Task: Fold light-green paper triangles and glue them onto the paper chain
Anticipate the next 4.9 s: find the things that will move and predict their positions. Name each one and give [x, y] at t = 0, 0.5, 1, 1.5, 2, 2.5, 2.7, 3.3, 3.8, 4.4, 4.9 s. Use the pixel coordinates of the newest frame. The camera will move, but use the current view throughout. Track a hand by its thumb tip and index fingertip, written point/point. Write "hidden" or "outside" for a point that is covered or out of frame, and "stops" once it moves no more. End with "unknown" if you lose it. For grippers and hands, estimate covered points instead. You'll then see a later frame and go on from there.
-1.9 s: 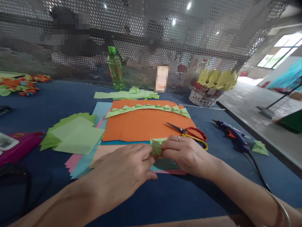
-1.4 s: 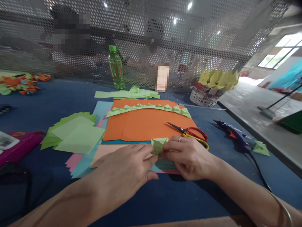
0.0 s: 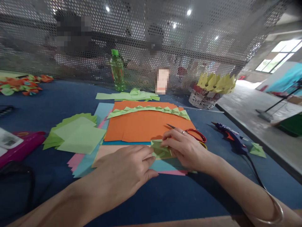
left hand: [155, 172]/[155, 163] [159, 169]/[161, 157] [159, 172]/[161, 165] [157, 179]/[161, 169] [155, 175]/[159, 162] [162, 178]/[158, 167] [162, 177]/[156, 167] [158, 177]/[155, 172] [157, 179]/[159, 168] [160, 181]/[160, 166] [158, 185]/[160, 167]
right hand: [175, 147]/[162, 148] [170, 149]/[164, 155] [168, 151]/[165, 157] [170, 151]/[165, 157] [169, 158]/[161, 160] [171, 156]/[165, 162] [172, 156]/[166, 164] [173, 157]/[167, 167] [173, 157]/[167, 167] [178, 161]/[168, 165] [161, 156]/[166, 153]

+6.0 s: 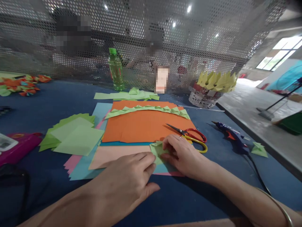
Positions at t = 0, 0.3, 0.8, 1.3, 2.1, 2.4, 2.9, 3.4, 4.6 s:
folded light-green paper piece: [159, 151] [159, 151] [161, 152] [159, 148] [157, 149] [157, 149] [157, 151] [159, 148] [167, 151]
flat light-green paper square: [80, 140] [80, 140] [80, 140] [80, 140] [80, 140] [80, 140] [80, 140] [79, 140] [160, 149]
left hand: [156, 185]/[153, 170] [156, 185]/[154, 171] [156, 182]/[156, 172] [160, 168]/[159, 159] [154, 173]/[156, 158] [154, 173]/[158, 156] [143, 153]/[146, 151] [86, 140]/[82, 149] [148, 148]/[152, 152]
right hand: [164, 156]/[167, 152] [161, 158]/[166, 151] [172, 146]/[159, 147] [171, 151]/[167, 155] [167, 152]/[161, 155] [166, 151]/[161, 155] [166, 152]/[162, 155] [167, 148]/[164, 153] [170, 150]/[160, 147]

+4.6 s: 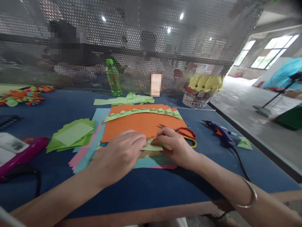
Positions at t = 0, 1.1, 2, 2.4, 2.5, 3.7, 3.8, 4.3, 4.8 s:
folded light-green paper piece: [159, 148] hidden [159, 147] [160, 145] [160, 146] [151, 147] stops
flat light-green paper square: [151, 145] [150, 143] [113, 128] [90, 132] [88, 133] [85, 134] stops
left hand: [141, 144]/[145, 148] [139, 142]/[143, 145] [107, 127]/[109, 131] [82, 134]/[81, 142] [82, 136]/[83, 143] [148, 164]/[151, 154] [148, 166]/[151, 157] [147, 166]/[152, 155] [145, 168]/[152, 160]
right hand: [162, 147]/[153, 144] [170, 146]/[155, 143] [158, 143]/[157, 140] [164, 134]/[161, 137] [163, 134]/[162, 138] [162, 151]/[156, 154] [161, 150]/[156, 153] [161, 148]/[158, 154] [159, 148]/[157, 155]

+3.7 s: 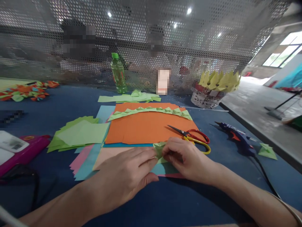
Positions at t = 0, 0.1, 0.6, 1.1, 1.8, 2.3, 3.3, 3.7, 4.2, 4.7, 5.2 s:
left hand: [158, 173]/[160, 160] [157, 175]/[159, 163] [156, 175]/[161, 160] [153, 176]/[161, 167] [153, 176]/[159, 166] [154, 178]/[161, 166] [158, 188]/[161, 165] [160, 191]/[160, 164] stops
right hand: [171, 156]/[166, 159] [170, 154]/[165, 158] [170, 153]/[167, 160] [169, 153]/[167, 161] [171, 156]/[169, 165] [170, 159]/[168, 166] [170, 159]/[170, 167] [177, 160]/[172, 168] [175, 161]/[174, 168] [173, 162]/[168, 165] [175, 162]/[174, 167]

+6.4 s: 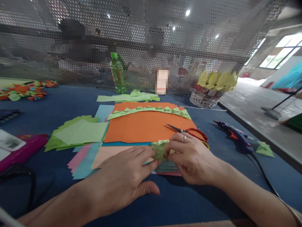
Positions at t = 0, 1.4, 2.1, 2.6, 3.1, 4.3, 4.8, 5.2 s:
folded light-green paper piece: [160, 150] [163, 150] [163, 150] [164, 157] [168, 163] [157, 153] [157, 153] [155, 155]
left hand: [160, 193]/[160, 165] [157, 182]/[158, 164] [147, 156]/[154, 149] [149, 154]/[155, 148] [150, 156]/[155, 150] [148, 149]/[150, 154] [147, 154]/[154, 155] [150, 160]/[153, 160]
right hand: [174, 160]/[172, 165] [182, 135]/[171, 137] [172, 139]/[166, 138] [168, 149]/[168, 144] [175, 153]/[171, 151] [166, 153]/[166, 155] [170, 152]/[169, 162] [172, 159]/[168, 164]

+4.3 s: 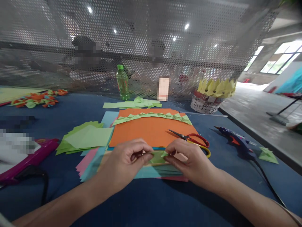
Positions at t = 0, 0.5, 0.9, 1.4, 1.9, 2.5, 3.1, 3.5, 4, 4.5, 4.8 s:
left hand: [151, 153]/[153, 158] [150, 158]/[157, 160] [153, 164]/[156, 164] [151, 161]/[148, 170] [152, 156]/[146, 166] [152, 157]/[143, 166] [152, 156]/[144, 165] [151, 157]/[144, 164] [147, 157]/[148, 164] [141, 163]/[150, 170] [144, 173]/[158, 170]
right hand: [167, 157]/[168, 160] [172, 157]/[171, 167] [174, 164]/[170, 168] [165, 166]/[164, 169] [165, 158]/[171, 164] [162, 156]/[173, 163] [166, 156]/[173, 164] [165, 157]/[172, 163] [164, 159]/[171, 160] [165, 159]/[171, 160] [170, 161]/[171, 161]

